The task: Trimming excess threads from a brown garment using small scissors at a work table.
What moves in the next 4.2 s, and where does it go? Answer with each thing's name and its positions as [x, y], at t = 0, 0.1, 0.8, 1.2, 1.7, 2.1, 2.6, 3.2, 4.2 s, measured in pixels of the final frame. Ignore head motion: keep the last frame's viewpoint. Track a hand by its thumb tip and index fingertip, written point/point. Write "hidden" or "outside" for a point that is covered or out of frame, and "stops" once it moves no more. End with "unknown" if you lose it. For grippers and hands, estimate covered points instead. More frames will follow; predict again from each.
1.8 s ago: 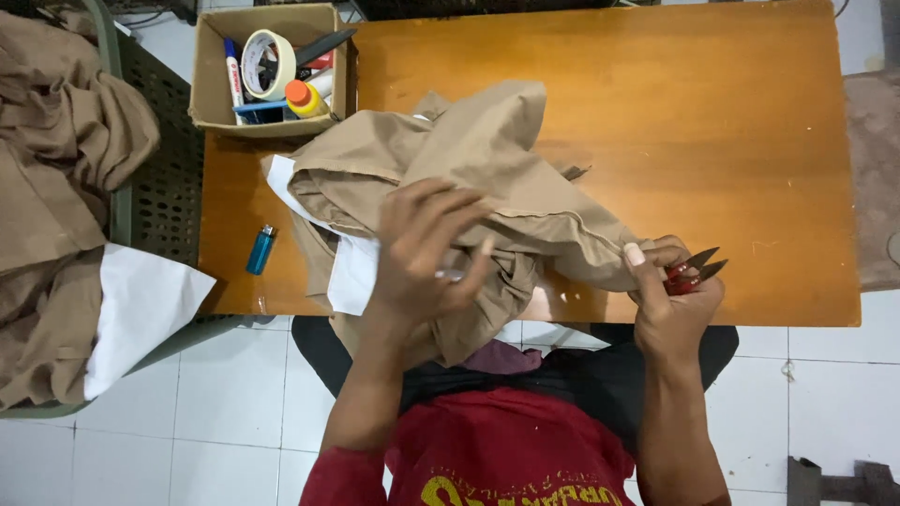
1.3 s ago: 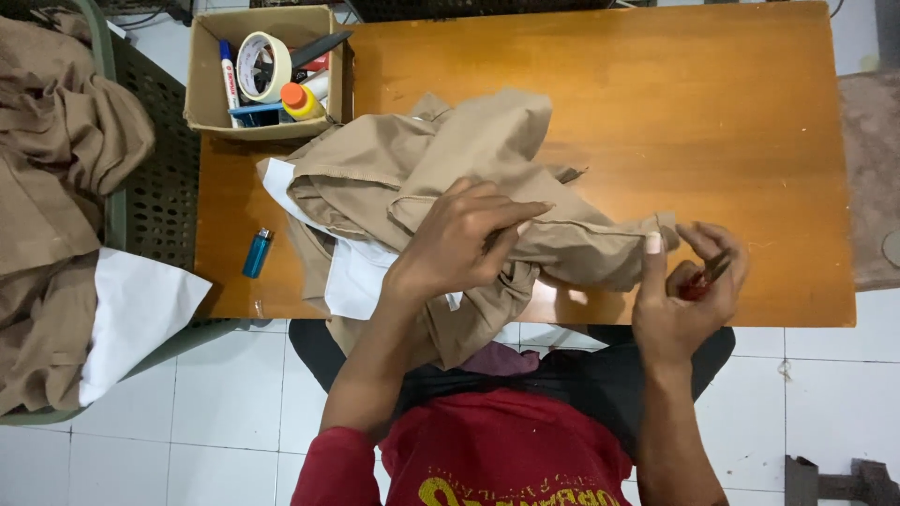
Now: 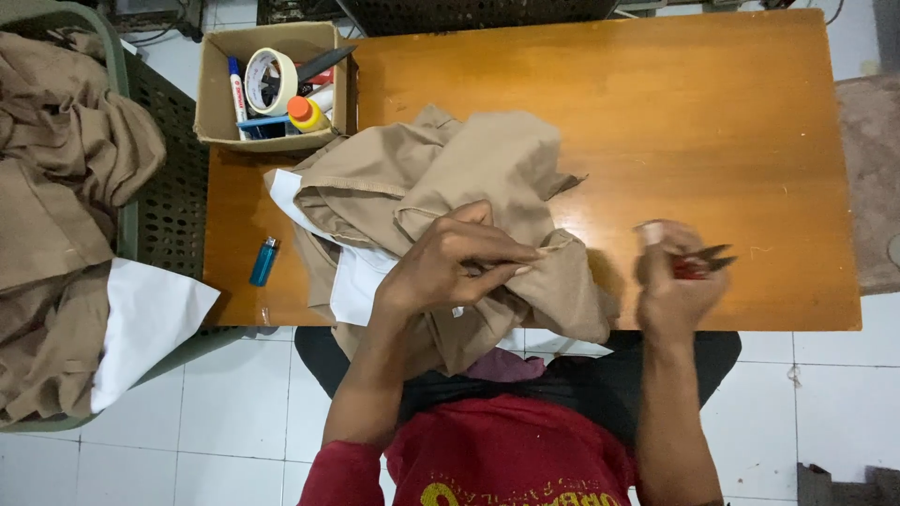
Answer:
small red thread snips: [700, 263] [735, 262] [643, 292] [625, 314] [693, 313] [740, 283] [689, 272] [687, 309] [591, 292]
left hand: [528, 268]/[545, 254] [527, 266]/[542, 264] [519, 251]/[528, 263] [532, 263]/[536, 274] [512, 268]/[517, 273] [494, 269]/[503, 269] [555, 295]/[536, 244] [487, 232]/[487, 222] [454, 224]/[471, 207]
right hand: [645, 236]/[642, 238] [695, 224]/[686, 229] [593, 253]/[590, 250] [568, 283]/[588, 255] [643, 264]/[636, 266] [695, 257]/[680, 248] [621, 259]/[618, 257] [616, 297]/[661, 315] [540, 266]/[599, 218]

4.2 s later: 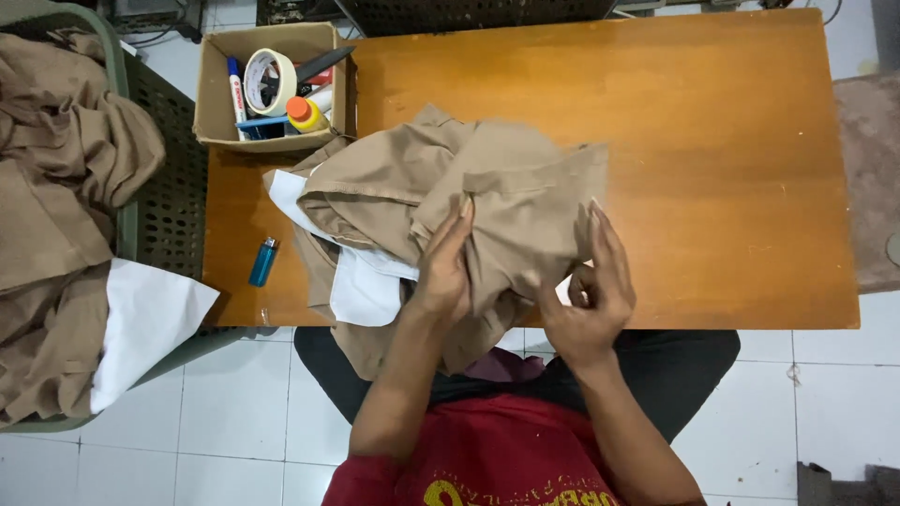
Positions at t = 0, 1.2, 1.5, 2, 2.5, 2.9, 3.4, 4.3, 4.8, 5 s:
small red thread snips: [588, 291] [626, 280] [669, 276] [726, 256] [707, 243] [697, 250] [677, 248] [700, 260] [620, 297] [608, 299]
left hand: [452, 224]/[469, 207] [474, 255]/[487, 229] [458, 260]/[468, 233] [457, 247]/[461, 229] [447, 231]/[457, 207] [486, 246]/[475, 151] [567, 239]/[562, 252] [551, 222]/[555, 239] [563, 224]/[582, 236] [556, 225]/[574, 232]
right hand: [537, 265]/[595, 217] [576, 246]/[584, 232] [615, 240]/[603, 252] [672, 222]/[709, 212] [657, 216]/[651, 227] [642, 226]/[638, 232] [626, 223]/[625, 226] [647, 224]/[651, 226] [588, 258]/[610, 235] [571, 257]/[575, 249]

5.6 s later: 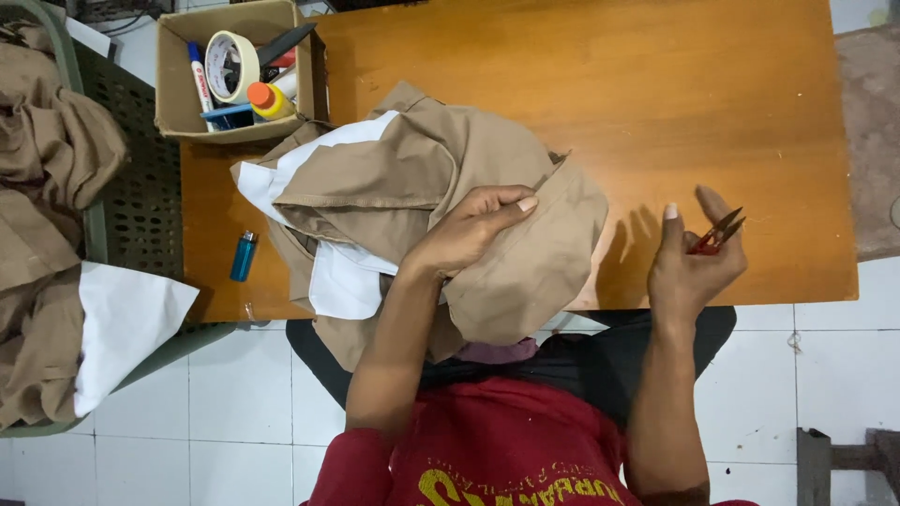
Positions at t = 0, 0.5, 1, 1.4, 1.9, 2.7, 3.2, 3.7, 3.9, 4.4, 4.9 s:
brown trousers with white pockets: [422, 214] [422, 213] [419, 213] [419, 213] [417, 217] [414, 213] [410, 214] [411, 220] [404, 227] [394, 229] [368, 278]
small red thread snips: [716, 236] [605, 285] [694, 248] [583, 284] [634, 263] [592, 249] [751, 224] [584, 288] [575, 276] [495, 295] [518, 184]
left hand: [531, 201]/[552, 207] [533, 201]/[548, 207] [536, 208]/[554, 206] [519, 181]/[569, 177] [544, 293]/[555, 189] [442, 214]/[422, 165] [441, 221]/[421, 170] [365, 338]/[376, 323] [310, 334]/[347, 292] [435, 341]/[450, 281] [340, 337]/[346, 295]
right hand: [674, 207]/[695, 194] [564, 250]/[558, 245] [647, 222]/[669, 202] [539, 256]/[533, 240] [581, 235]/[576, 239] [582, 235]/[579, 210] [744, 201]/[727, 177] [522, 304]/[531, 257] [529, 265]/[526, 261] [448, 280]/[442, 273] [468, 212]/[456, 166]

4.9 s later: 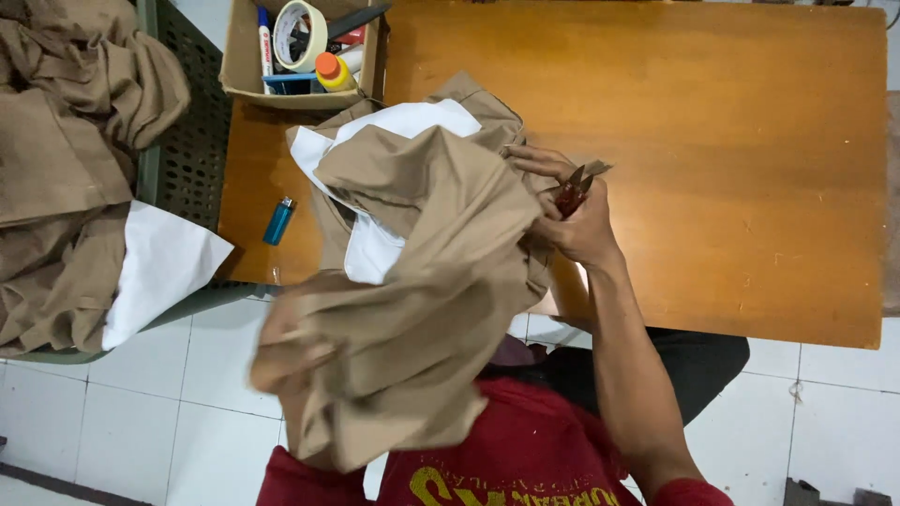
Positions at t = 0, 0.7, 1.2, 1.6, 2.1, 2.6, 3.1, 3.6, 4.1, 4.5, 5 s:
brown trousers with white pockets: [415, 260] [289, 228] [290, 191] [424, 184] [485, 218] [473, 210] [471, 170] [473, 217] [487, 224] [476, 220] [476, 217]
small red thread snips: [572, 191] [546, 266] [599, 277] [718, 155] [564, 313] [590, 309] [684, 290] [668, 270] [659, 259] [638, 217] [642, 168]
left hand: [380, 313]/[393, 272] [307, 313]/[313, 288] [255, 261]/[262, 235] [253, 262]/[259, 241] [483, 277]/[426, 185] [427, 150]/[411, 134] [379, 199]/[392, 150] [431, 346]/[429, 290] [519, 228]/[459, 159] [464, 210]/[432, 202] [463, 214]/[431, 204]
right hand: [518, 211]/[514, 165] [494, 252]/[501, 233] [586, 246]/[591, 247] [674, 134]/[679, 113] [522, 298]/[523, 279] [525, 308]/[557, 267] [658, 235]/[656, 267] [544, 353]/[547, 320] [641, 241]/[649, 245] [609, 187]/[615, 182] [600, 153]/[601, 156]

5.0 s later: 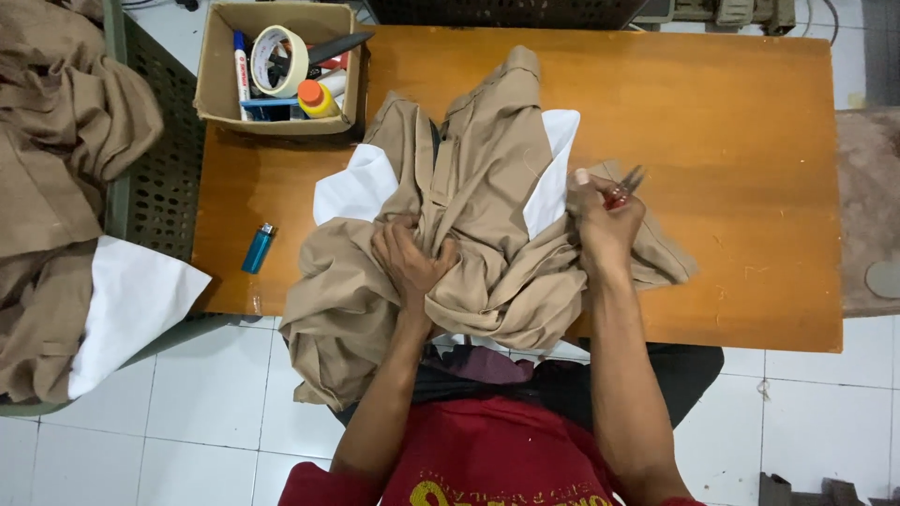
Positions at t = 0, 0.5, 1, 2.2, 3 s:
small red thread snips: [622, 188] [602, 186] [686, 204] [620, 175] [583, 179]
left hand: [451, 237]/[417, 227] [453, 231]/[418, 225] [445, 234]/[419, 217] [502, 247]/[499, 248] [527, 210]/[530, 185]
right hand: [582, 175]/[582, 177] [565, 182]/[571, 166] [646, 185]/[648, 184] [579, 158]/[578, 164] [537, 172]/[542, 168]

